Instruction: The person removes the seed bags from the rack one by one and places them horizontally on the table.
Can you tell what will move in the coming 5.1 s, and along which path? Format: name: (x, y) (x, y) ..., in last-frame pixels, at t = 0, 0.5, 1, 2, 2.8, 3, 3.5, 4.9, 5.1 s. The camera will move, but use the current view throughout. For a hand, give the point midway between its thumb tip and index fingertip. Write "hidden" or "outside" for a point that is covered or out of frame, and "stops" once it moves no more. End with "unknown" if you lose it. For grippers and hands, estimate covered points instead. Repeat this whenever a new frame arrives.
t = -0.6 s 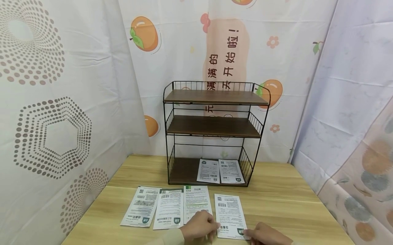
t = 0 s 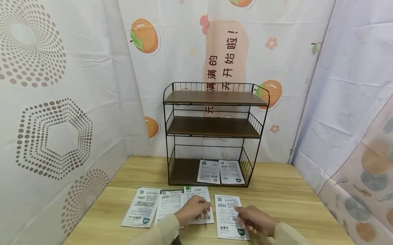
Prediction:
left hand: (214, 210) (204, 191) (202, 185) (202, 184) (201, 184) (201, 185) (202, 184) (205, 188) (205, 189)
right hand: (240, 217) (228, 199) (223, 189) (219, 186) (219, 186) (219, 186) (217, 186) (223, 188) (223, 189)

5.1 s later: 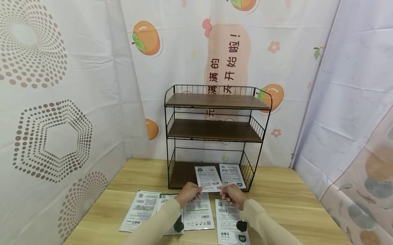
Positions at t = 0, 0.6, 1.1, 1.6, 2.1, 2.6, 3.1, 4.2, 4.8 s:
white seed bag with dark logo: (208, 178) (210, 180) (212, 183) (214, 185) (217, 188) (220, 192) (224, 195) (234, 200) (241, 204)
left hand: (206, 193) (207, 195) (210, 199) (212, 201) (216, 206) (220, 211) (223, 214) (233, 221) (240, 226)
right hand: (224, 193) (226, 195) (229, 198) (232, 201) (236, 205) (241, 208) (245, 213) (255, 220) (263, 225)

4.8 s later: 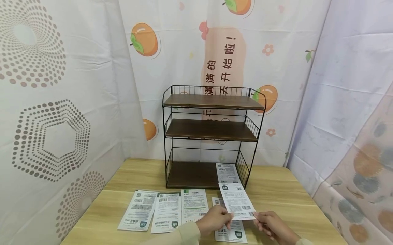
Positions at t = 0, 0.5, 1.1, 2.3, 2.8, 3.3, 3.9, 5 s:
white seed bag with dark logo: (237, 201) (241, 203) (248, 205) (256, 213) (259, 217) (259, 217) (258, 217) (256, 220)
left hand: (237, 222) (240, 224) (246, 226) (257, 235) (259, 238) (258, 239) (257, 240) (244, 216)
right hand: (258, 221) (263, 224) (270, 228) (282, 237) unknown

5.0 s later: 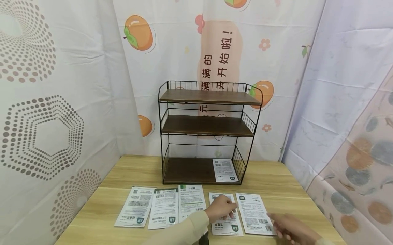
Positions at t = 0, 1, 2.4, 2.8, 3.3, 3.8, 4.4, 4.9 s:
left hand: (241, 211) (220, 191) (221, 186) (221, 186) (223, 187) (222, 185) (223, 186) (225, 189)
right hand: (277, 225) (250, 197) (238, 185) (237, 184) (237, 185) (237, 186) (239, 187) (243, 191)

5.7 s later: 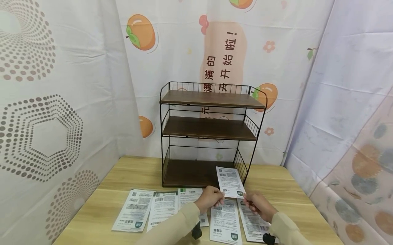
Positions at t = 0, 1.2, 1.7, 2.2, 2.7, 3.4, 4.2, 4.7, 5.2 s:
white seed bag with green logo: (230, 182) (235, 190) (237, 193) (240, 196) (242, 201) (249, 204) (259, 206) (265, 206) (270, 207)
left hand: (228, 199) (234, 210) (237, 215) (240, 219) (242, 224) (250, 229) (261, 230) (268, 231) (273, 231)
right hand: (247, 200) (254, 210) (258, 213) (261, 218) (264, 223) (272, 229) (282, 231) (289, 232) (296, 234)

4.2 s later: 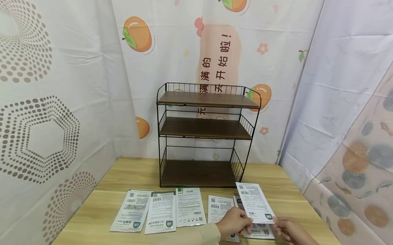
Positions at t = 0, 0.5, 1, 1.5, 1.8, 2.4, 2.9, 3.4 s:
white seed bag with green logo: (255, 202) (261, 202) (266, 203) (271, 206) (273, 208) (279, 212) stops
left hand: (257, 226) (264, 227) (269, 227) (275, 230) (277, 232) (285, 238) (285, 240) unknown
right hand: (277, 226) (284, 227) (291, 228) (297, 232) (300, 234) (308, 238) (307, 240) unknown

